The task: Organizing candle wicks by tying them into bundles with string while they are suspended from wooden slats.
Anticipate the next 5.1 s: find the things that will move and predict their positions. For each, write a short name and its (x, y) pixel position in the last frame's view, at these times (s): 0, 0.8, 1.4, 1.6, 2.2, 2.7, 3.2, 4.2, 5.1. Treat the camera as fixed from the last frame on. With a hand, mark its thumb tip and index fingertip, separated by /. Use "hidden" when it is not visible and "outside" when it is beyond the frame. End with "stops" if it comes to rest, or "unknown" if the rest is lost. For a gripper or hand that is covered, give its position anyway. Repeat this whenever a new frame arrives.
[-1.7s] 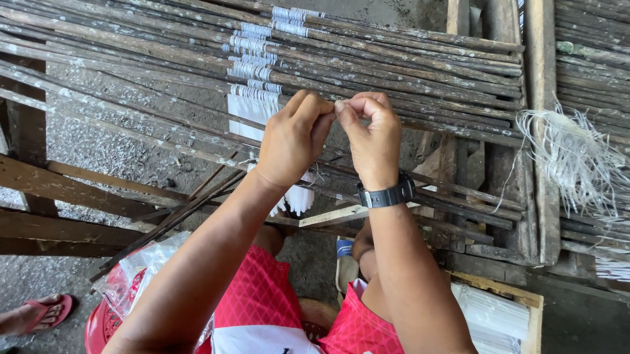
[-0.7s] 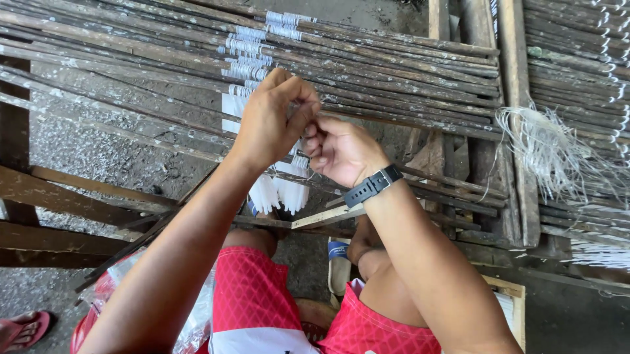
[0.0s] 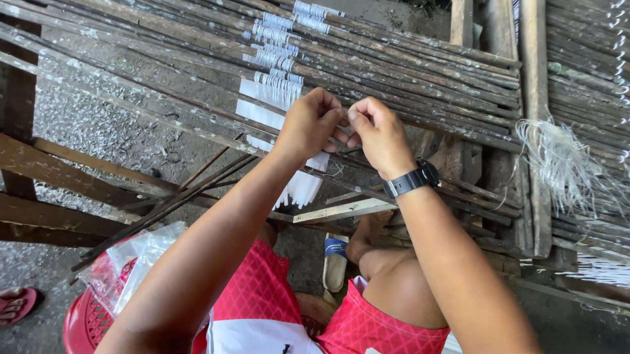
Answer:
short piece of white wick string: (345, 115) (351, 117) (352, 119) (354, 110) hidden hidden hidden hidden (381, 126)
thin wooden rod with a few white candles: (271, 131) (271, 131) (271, 131) (271, 131) (365, 132) (377, 135) (377, 136) (309, 113) (325, 112)
left hand: (340, 113)/(342, 114) (343, 114)/(348, 116) (348, 122)/(348, 120) (349, 99)/(353, 102) (355, 112)/(363, 112) (368, 112)/(372, 111) (372, 120)/(378, 122) (379, 140)/(382, 136) (371, 123)/(376, 124)
right hand: (353, 114)/(346, 116) (361, 113)/(354, 116) (357, 113)/(351, 122) (354, 112)/(349, 122) (375, 141)/(367, 134) (396, 146)/(389, 141) (398, 144)/(391, 138) (375, 122)/(377, 134) (393, 124)/(384, 129)

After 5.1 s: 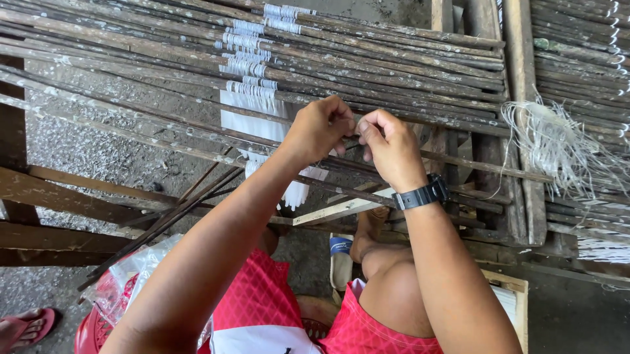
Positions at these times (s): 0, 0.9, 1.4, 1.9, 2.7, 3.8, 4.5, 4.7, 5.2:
short piece of white wick string: (355, 126) (355, 130) (355, 132) (352, 130) (350, 129) (350, 129) (354, 129) (357, 129) (370, 121)
left hand: (345, 123)/(351, 124) (351, 124)/(354, 123) (348, 125)/(349, 127) (349, 125)/(349, 131) (346, 123)/(348, 131) (346, 122)/(348, 129) (345, 130)/(352, 130) (345, 131)/(354, 127) (357, 128)/(366, 114)
right hand: (367, 123)/(358, 129) (365, 127)/(358, 128) (364, 131)/(362, 130) (361, 131)/(358, 131) (353, 134)/(358, 128) (357, 133)/(358, 130) (363, 129)/(361, 129) (366, 131)/(365, 129) (378, 124)/(376, 123)

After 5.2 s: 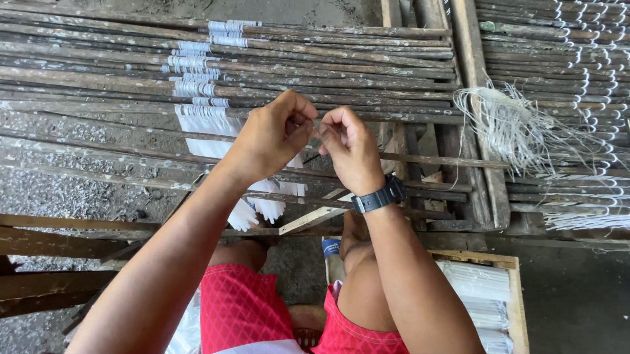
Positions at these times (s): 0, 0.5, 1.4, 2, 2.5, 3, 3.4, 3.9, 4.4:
short piece of white wick string: (316, 124) (320, 125) (325, 126) (329, 122) (319, 134) (303, 126) (253, 122) (247, 121) (232, 127)
thin wooden rod with a few white candles: (224, 139) (224, 139) (224, 139) (224, 139) (224, 139) (224, 139) (280, 143) (278, 145) (264, 146)
left hand: (304, 133)/(311, 118) (304, 144)/(296, 140) (310, 145)/(306, 141) (311, 135)/(312, 134) (311, 142)/(309, 138) (291, 113)/(294, 116) (252, 109)/(257, 115) (245, 110)/(254, 119) (231, 117)/(238, 126)
right hand: (325, 126)/(323, 126) (333, 121)/(330, 123) (341, 117)/(338, 122) (345, 118)/(342, 121) (331, 127)/(332, 128) (317, 137)/(324, 127) (302, 144)/(309, 143) (313, 141)/(305, 147) (305, 152)/(298, 147)

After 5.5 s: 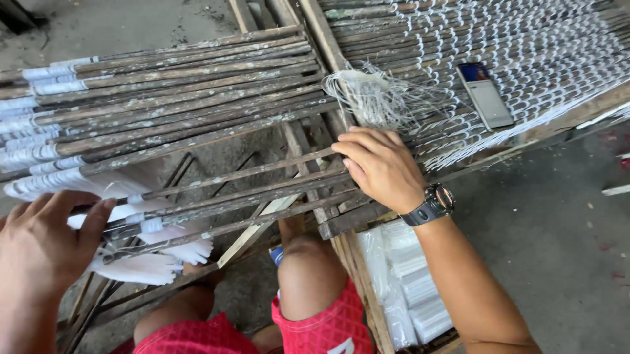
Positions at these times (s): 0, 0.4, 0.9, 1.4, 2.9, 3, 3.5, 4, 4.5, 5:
thin wooden rod with a few white candles: (135, 199) (135, 199) (135, 198) (124, 205) (132, 209) stops
tangled bundle of loose white wick strings: (374, 98) (374, 98) (374, 98) (374, 98) (374, 98) (374, 98) (374, 98) (374, 98) (373, 85) (357, 87)
left hand: (108, 204)/(94, 202) (107, 202)/(94, 203) (107, 207)/(97, 208) (96, 214)/(74, 216) (8, 222)/outside outside (7, 218)/outside (9, 209)/outside (11, 206)/outside (14, 211)/outside
right hand: (350, 159)/(335, 147) (367, 151)/(360, 135) (375, 150)/(369, 134) (368, 147)/(361, 134) (319, 176)/(305, 164) (314, 171)/(300, 164) (313, 166)/(301, 164) (323, 153)/(314, 137) (327, 129)/(323, 117) (367, 97)/(359, 72)

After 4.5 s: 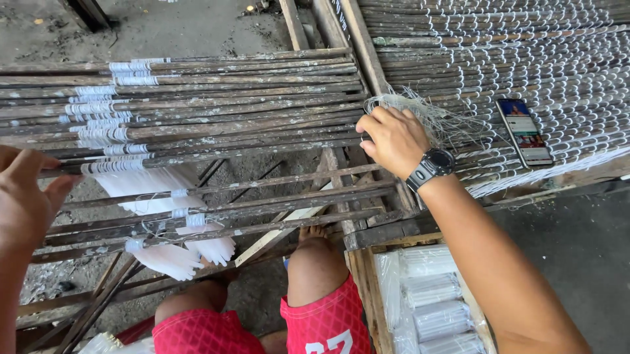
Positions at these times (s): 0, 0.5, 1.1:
tangled bundle of loose white wick strings: (413, 108) (399, 108) (416, 107)
right hand: (365, 143)/(363, 132) (408, 118)/(404, 94) (376, 144)/(373, 135)

